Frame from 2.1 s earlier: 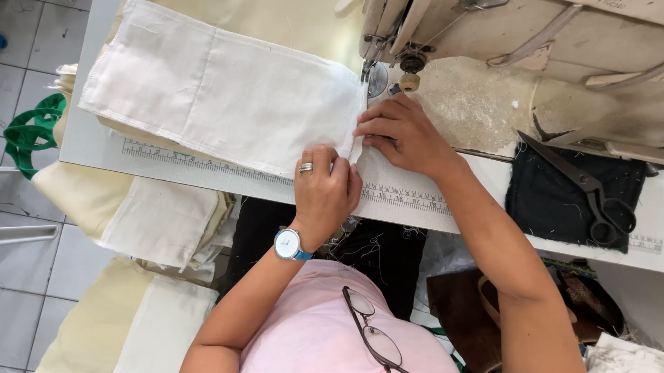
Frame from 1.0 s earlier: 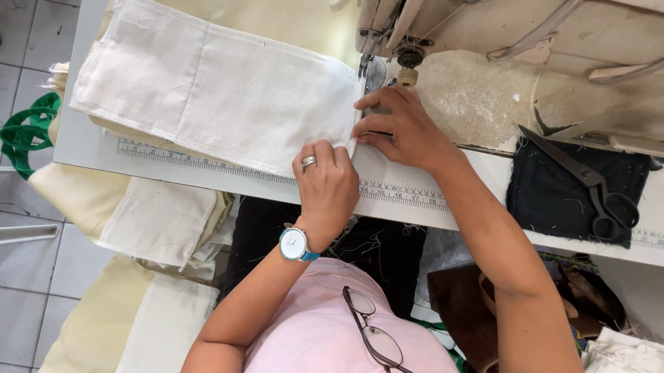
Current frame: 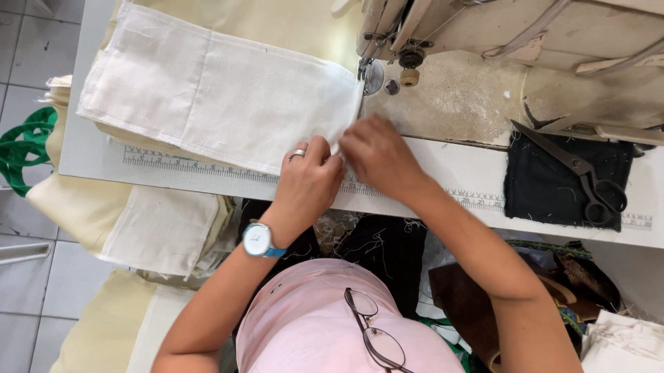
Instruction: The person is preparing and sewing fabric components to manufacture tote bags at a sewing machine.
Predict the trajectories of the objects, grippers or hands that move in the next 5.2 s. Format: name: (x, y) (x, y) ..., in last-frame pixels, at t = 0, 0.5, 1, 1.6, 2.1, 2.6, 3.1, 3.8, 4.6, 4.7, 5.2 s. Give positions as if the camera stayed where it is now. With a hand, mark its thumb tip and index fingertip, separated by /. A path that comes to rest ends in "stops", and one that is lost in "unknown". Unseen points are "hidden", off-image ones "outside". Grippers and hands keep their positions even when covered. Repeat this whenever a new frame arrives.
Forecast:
cream tote bag with white pocket and green handles: (228, 73) (237, 69) (238, 58) (234, 49) (238, 29) (239, 21) (239, 21) (239, 6) outside (240, 2) outside
left hand: (340, 167)/(334, 169) (355, 177)/(347, 176) (362, 118)/(364, 121) (343, 153)/(354, 136) (346, 114)/(364, 98) (341, 135)/(352, 127) (339, 141)/(351, 136) (341, 116)/(352, 111) (342, 106)/(351, 100) (342, 105)/(351, 99) (337, 87)/(341, 87)
right hand: (343, 148)/(345, 149) (371, 172)/(355, 165) (362, 174)/(355, 171) (361, 168)/(352, 166) (364, 130)/(355, 132) (371, 128)/(352, 117) (365, 129)/(353, 120) (372, 117)/(357, 93) (372, 119)/(358, 91) (371, 120)/(356, 90) (523, 126)/(517, 121)

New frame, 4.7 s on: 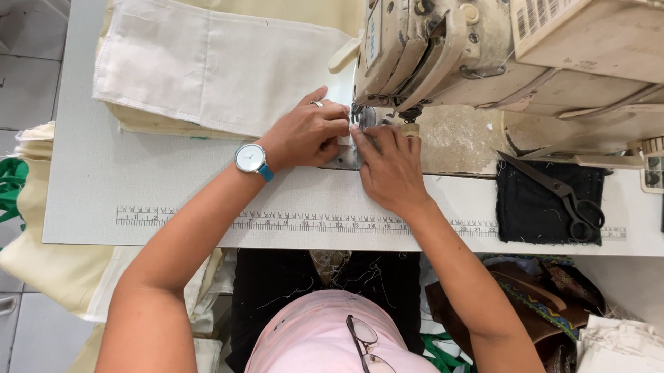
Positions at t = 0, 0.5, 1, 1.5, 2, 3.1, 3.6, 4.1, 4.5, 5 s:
cream tote bag with white pocket and green handles: (230, 54) (233, 41) (231, 43) (225, 41) (231, 42) (231, 33) (205, 29) (127, 82) (125, 145) (124, 154)
large black scissors: (562, 191) (562, 191) (562, 191) (562, 191) (562, 191) (562, 191) (562, 191) (562, 191) (563, 199) (456, 234)
left hand: (336, 143)/(344, 137) (332, 128)/(336, 128) (330, 130)/(335, 133) (327, 130)/(334, 128) (333, 128)/(331, 122) (340, 115)/(344, 94) (323, 95)/(327, 73) (294, 131)/(281, 99) (304, 169)/(280, 135) (314, 191)/(294, 154)
right hand: (368, 159)/(351, 132) (514, 162)/(507, 157) (571, 169)/(567, 158) (567, 171)/(598, 151) outside/(658, 165) unknown

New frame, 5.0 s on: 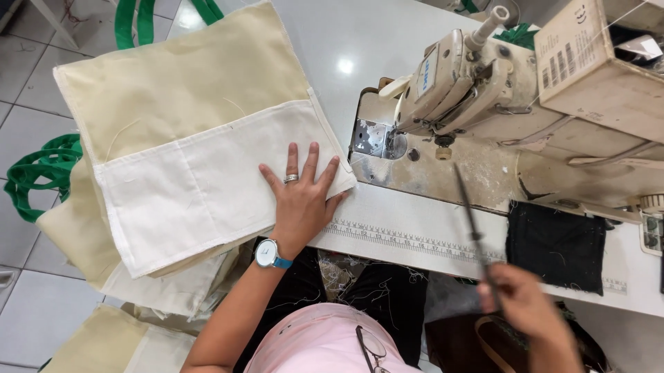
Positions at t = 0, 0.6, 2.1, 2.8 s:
cream tote bag with white pocket and green handles: (202, 133) (199, 133) (200, 166) (189, 170)
large black scissors: (477, 238) (372, 223) (357, 272) (363, 254)
left hand: (350, 193)/(338, 158) (347, 194)/(332, 161) (296, 170)/(290, 174) (312, 187)/(299, 190)
right hand: (480, 287)/(482, 291) (398, 256)/(403, 268) (370, 301)/(360, 312) (389, 291)/(378, 287)

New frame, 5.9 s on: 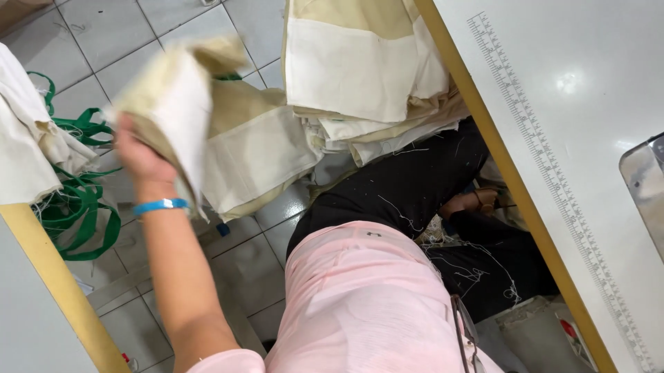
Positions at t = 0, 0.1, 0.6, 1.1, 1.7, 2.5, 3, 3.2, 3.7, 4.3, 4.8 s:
cream tote bag with white pocket and green handles: (176, 109) (134, 83) (549, 20) (557, 74) (598, 74) (601, 69) (581, 71) (578, 73) (594, 66) (587, 75) (567, 74)
left hand: (132, 109)/(142, 97) (65, 79)/(88, 58) (539, 177)/(604, 147) (564, 223)/(559, 206) (538, 194)/(532, 198) (568, 213)/(556, 170) (651, 198)/(662, 186) (647, 192)/outside outside outside outside

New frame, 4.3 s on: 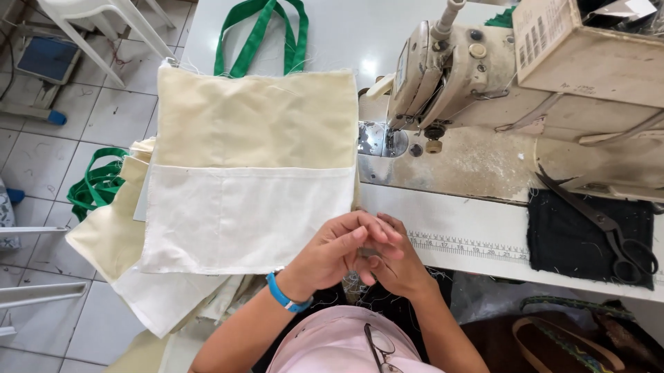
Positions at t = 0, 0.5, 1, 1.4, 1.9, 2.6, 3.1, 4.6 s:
cream tote bag with white pocket and green handles: (254, 171) (255, 171) (252, 171) (253, 169) (252, 170) (252, 169) (252, 157) (280, 101)
left hand: (364, 231)/(384, 241) (389, 242)/(402, 240) (358, 202)/(352, 197) (354, 196)/(347, 182) (355, 197)/(348, 162) (350, 191)/(347, 169) (337, 196)/(343, 172) outside
right hand: (367, 254)/(354, 242) (361, 242)/(351, 243) (343, 246)/(345, 227) (347, 245)/(340, 223) (350, 245)/(340, 227) (364, 239)/(358, 228) (339, 183)/(339, 180) (341, 160)/(344, 166)

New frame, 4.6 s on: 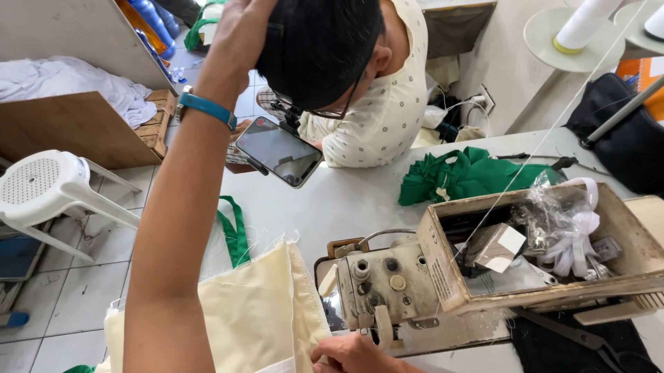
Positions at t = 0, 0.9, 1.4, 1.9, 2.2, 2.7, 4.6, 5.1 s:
cream tote bag with white pocket and green handles: (239, 316) (232, 317) (233, 315) (234, 313) (234, 312) (233, 312) hidden outside
left hand: outside outside/(281, 4) (297, 3)/(284, 8) (299, 4)/(285, 8) stops
right hand: (314, 360)/(319, 365) (313, 364)/(317, 360) (314, 364)/(317, 361) (313, 360)/(318, 359) (313, 360)/(317, 360) (314, 362)/(317, 359) outside outside

